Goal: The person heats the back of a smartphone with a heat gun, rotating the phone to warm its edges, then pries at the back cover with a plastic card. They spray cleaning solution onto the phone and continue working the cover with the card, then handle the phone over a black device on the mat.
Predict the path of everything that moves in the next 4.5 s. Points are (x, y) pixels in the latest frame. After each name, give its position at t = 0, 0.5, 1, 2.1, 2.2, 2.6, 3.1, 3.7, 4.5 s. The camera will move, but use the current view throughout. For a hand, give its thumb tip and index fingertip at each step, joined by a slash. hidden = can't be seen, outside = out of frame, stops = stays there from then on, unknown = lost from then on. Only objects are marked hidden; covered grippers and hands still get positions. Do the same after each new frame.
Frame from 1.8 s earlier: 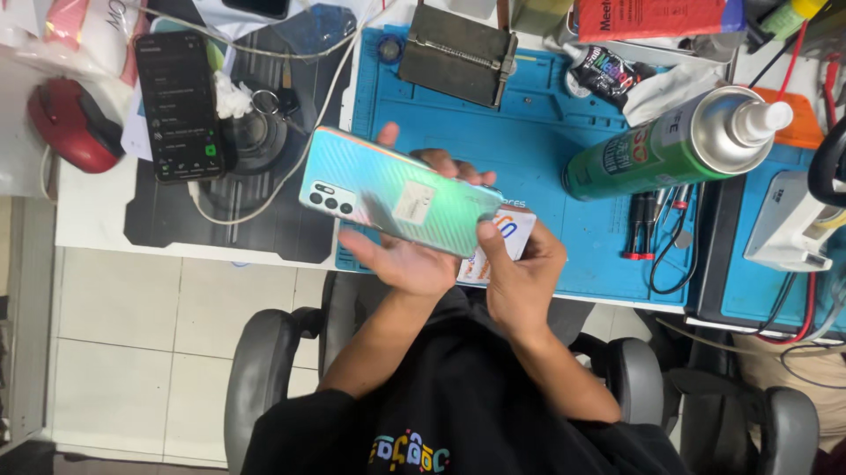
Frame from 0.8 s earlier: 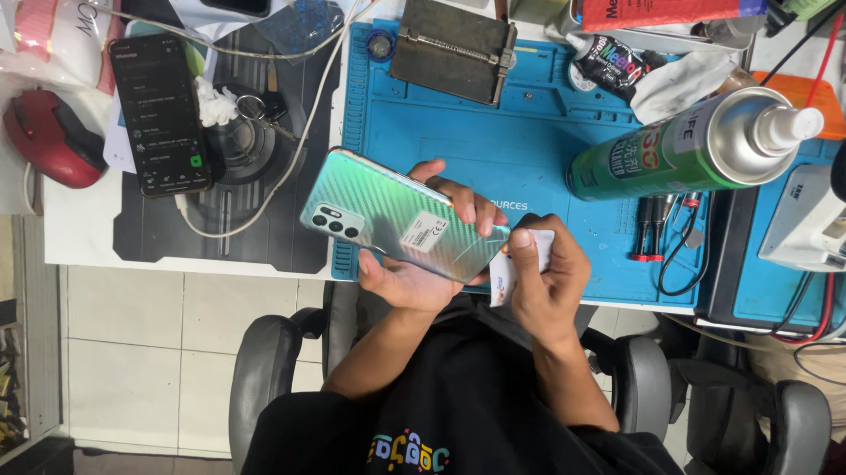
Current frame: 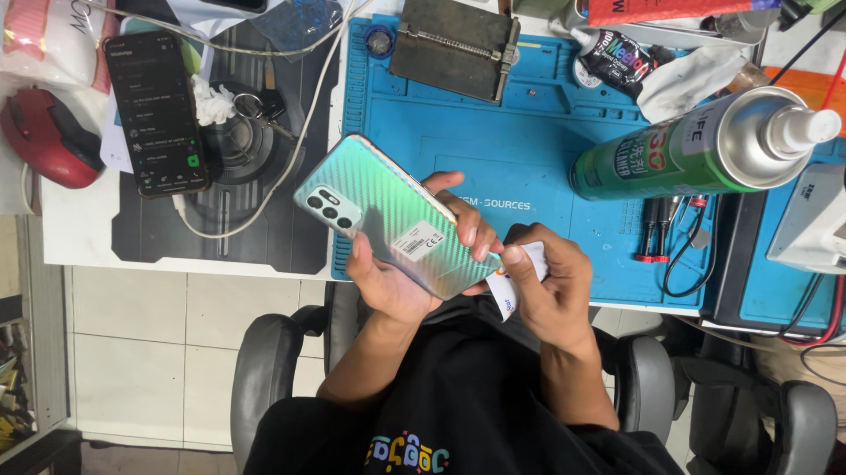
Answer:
iridescent green smartphone: (399, 218) (404, 181) (411, 193) (425, 183) (427, 179) (426, 171) (431, 176) (414, 173) (411, 185)
white plastic card: (517, 277) (509, 282) (498, 287) (518, 242) (525, 235) (525, 211) (531, 212) (519, 203) (508, 244)
green cleaner spray can: (690, 148) (690, 148) (690, 148) (696, 151) (704, 147) (597, 318) (602, 323) (738, 218) (676, 153)
left hand: (343, 238)/(455, 179) (319, 177)/(356, 90) (341, 157)/(400, 98) (364, 155)/(417, 106) (364, 152)/(434, 115) (350, 160)/(428, 101) (356, 163)/(435, 107) (338, 158)/(383, 95) (336, 146)/(382, 87)
right hand: (508, 248)/(508, 263) (500, 268)/(491, 269) (489, 272)/(483, 290) (637, 148)/outside (650, 145)/outside (572, 325)/(599, 221) (575, 317)/(584, 221) (699, 218)/outside (669, 134)/(722, 117)

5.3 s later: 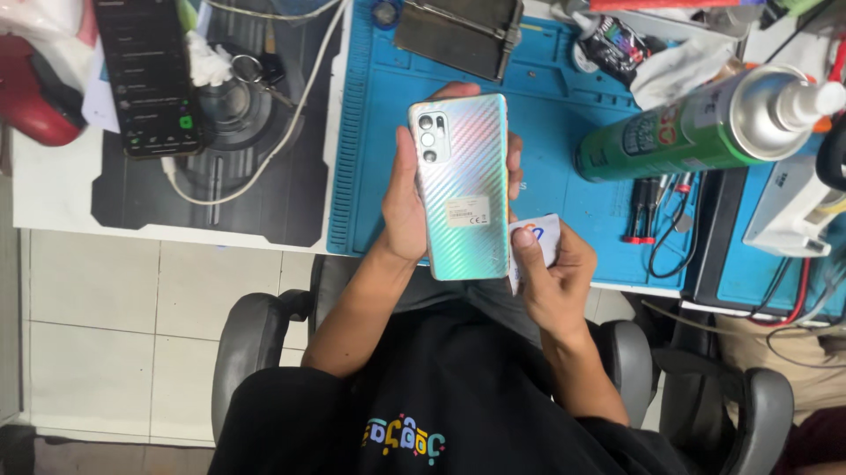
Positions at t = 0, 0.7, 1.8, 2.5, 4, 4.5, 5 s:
iridescent green smartphone: (461, 187) (459, 200) (459, 207) (459, 223) (449, 236) (448, 227) (446, 228)
white plastic card: (534, 249) (530, 241) (529, 247) (534, 239) (517, 235) (516, 218) (514, 215)
left hand: (391, 125)/(477, 100) (390, 147)/(465, 124) (390, 150)/(463, 133) (390, 180)/(461, 156) (376, 194)/(455, 179) (377, 187)/(449, 173) (377, 188)/(446, 170)
right hand: (523, 233)/(517, 242) (515, 226)/(517, 239) (514, 230)/(515, 245) (517, 222)/(522, 240) (499, 215)/(509, 222) (495, 198)/(505, 206) (495, 189)/(505, 198)

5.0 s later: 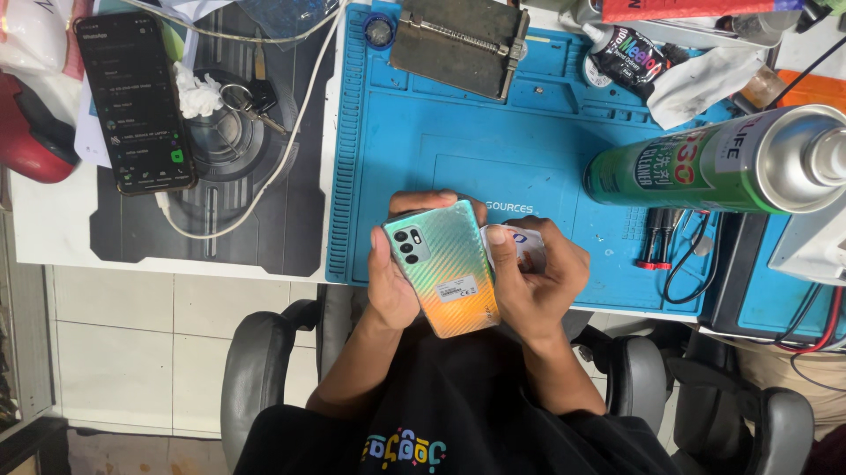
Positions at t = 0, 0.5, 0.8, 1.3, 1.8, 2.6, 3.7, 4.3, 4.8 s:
iridescent green smartphone: (443, 268) (456, 228) (456, 220) (470, 228) (451, 236) (472, 283) (472, 276) (490, 319) (453, 251)
white plastic card: (517, 248) (529, 213) (526, 200) (535, 209) (521, 218) (537, 275) (534, 243) (550, 238) (567, 280)
green cleaner spray can: (716, 164) (726, 159) (621, 296) (603, 305) (716, 181) (708, 171) stops
left hand: (370, 227)/(443, 205) (381, 167)/(458, 137) (382, 158)/(463, 126) (398, 163)/(482, 138) (380, 171)/(457, 143) (418, 206)/(501, 207) (427, 206)/(497, 210) (469, 237)/(528, 264) (382, 178)/(450, 149)
right hand: (497, 222)/(508, 229) (661, 162)/outside (594, 311)/(662, 183) (577, 307)/(591, 202) (646, 209)/outside (539, 251)/(533, 259) (529, 217)/(527, 233) (549, 218)/(550, 227) (558, 274)/(567, 252)

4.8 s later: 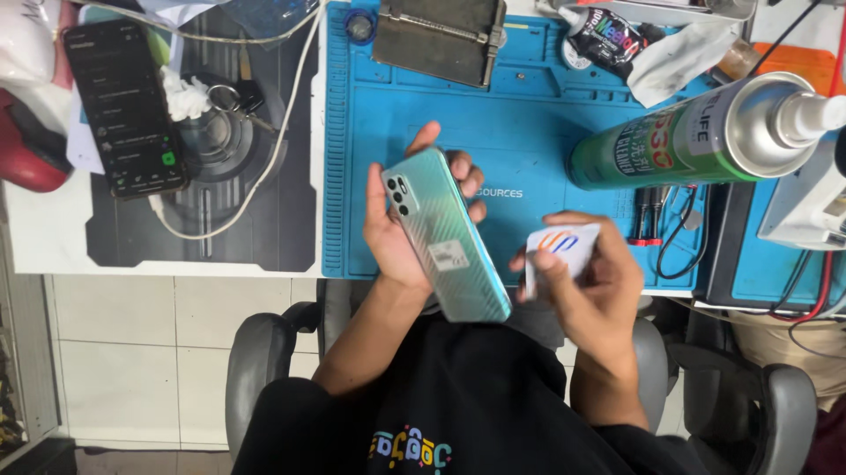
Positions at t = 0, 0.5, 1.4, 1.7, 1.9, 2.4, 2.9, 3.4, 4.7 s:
iridescent green smartphone: (446, 235) (444, 225) (491, 198) (490, 184) (482, 212) (475, 241) (475, 240) (472, 235) (468, 237)
white plastic card: (559, 256) (568, 288) (561, 224) (538, 224) (542, 247) (542, 260) (544, 265) (534, 247) (519, 233)
left hand: (372, 167)/(436, 133) (335, 201)/(411, 154) (506, 241)/(460, 162) (514, 231)/(502, 193) (501, 245)/(476, 213) (474, 282)/(471, 256) (468, 275)/(471, 247) (460, 267)/(481, 247) (422, 272)/(484, 258)
right hand: (549, 250)/(558, 228) (544, 273)/(554, 269) (544, 225)/(556, 204) (530, 235)/(547, 213) (515, 244)/(542, 222) (524, 239)/(526, 227) (522, 241)/(523, 228) (513, 234)/(519, 219) (506, 231)/(505, 219)

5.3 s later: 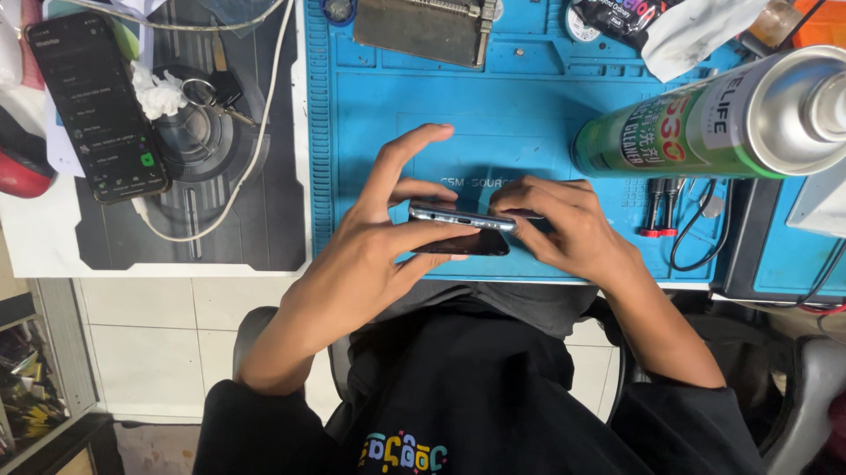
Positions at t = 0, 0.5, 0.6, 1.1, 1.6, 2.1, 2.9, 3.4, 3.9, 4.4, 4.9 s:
iridescent green smartphone: (460, 224) (453, 238) (452, 237) (452, 237) (452, 209) (446, 226) (454, 214) (481, 223) (457, 224) (455, 240) (467, 254)
white plastic card: (524, 215) (510, 231) (508, 231) (507, 231) (517, 209) (509, 209) (520, 207) (524, 219) (529, 232) (517, 238) (517, 244)
left hand: (450, 267)/(477, 231) (409, 275)/(469, 253) (405, 281)/(467, 257) (412, 284)/(463, 258) (444, 250)/(475, 221) (447, 236)/(431, 226) (440, 221)/(438, 213) (447, 238)/(462, 231) (431, 231)/(451, 222) (457, 260)/(453, 236) (462, 264)/(466, 245)
right hand: (507, 218)/(506, 209) (497, 229)/(497, 214) (499, 228)/(495, 214) (500, 227)/(494, 213) (498, 213)/(500, 202) (493, 213)/(497, 203) (506, 210)/(506, 199) (513, 227)/(515, 217) (506, 229)/(513, 217) (508, 237)/(502, 214) (515, 236)/(501, 219)

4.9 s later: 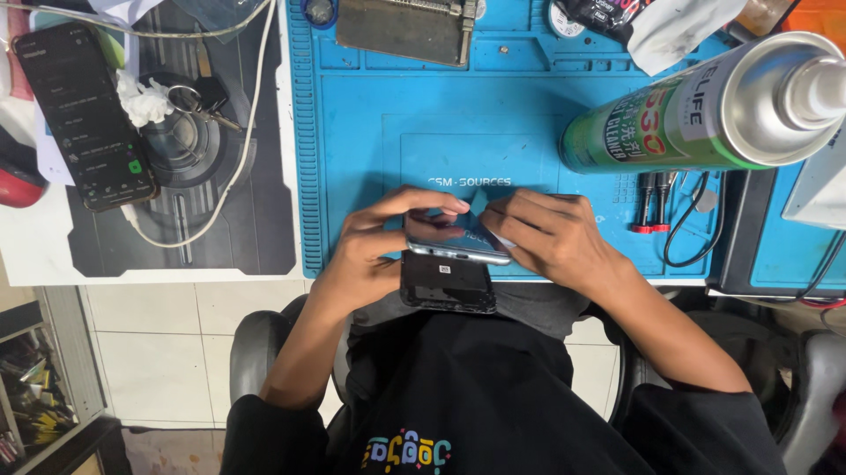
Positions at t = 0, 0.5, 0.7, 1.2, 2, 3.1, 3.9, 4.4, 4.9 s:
iridescent green smartphone: (453, 253) (442, 247) (441, 247) (443, 242) (415, 190) (417, 165) (419, 165) (413, 162) (442, 186)
white plastic card: (506, 243) (505, 238) (508, 241) (506, 240) (503, 239) (541, 201) (540, 194) (497, 179) (501, 214)
green cleaner spray can: (698, 115) (698, 115) (698, 115) (698, 115) (698, 115) (584, 344) (583, 332) (677, 102) (681, 104)
left hand: (449, 264)/(453, 245) (448, 262)/(454, 240) (448, 263)/(455, 241) (450, 266)/(454, 237) (432, 207)/(426, 183) (453, 178)/(404, 149) (454, 175)/(407, 146) (446, 192)/(396, 160) (459, 220)/(415, 198)
right hand: (505, 234)/(489, 218) (498, 230)/(488, 213) (498, 236)/(489, 214) (506, 238)/(492, 217) (501, 274)/(552, 202) (555, 338)/(584, 245) (563, 324)/(589, 219) (606, 118)/outside (517, 236)/(619, 190)

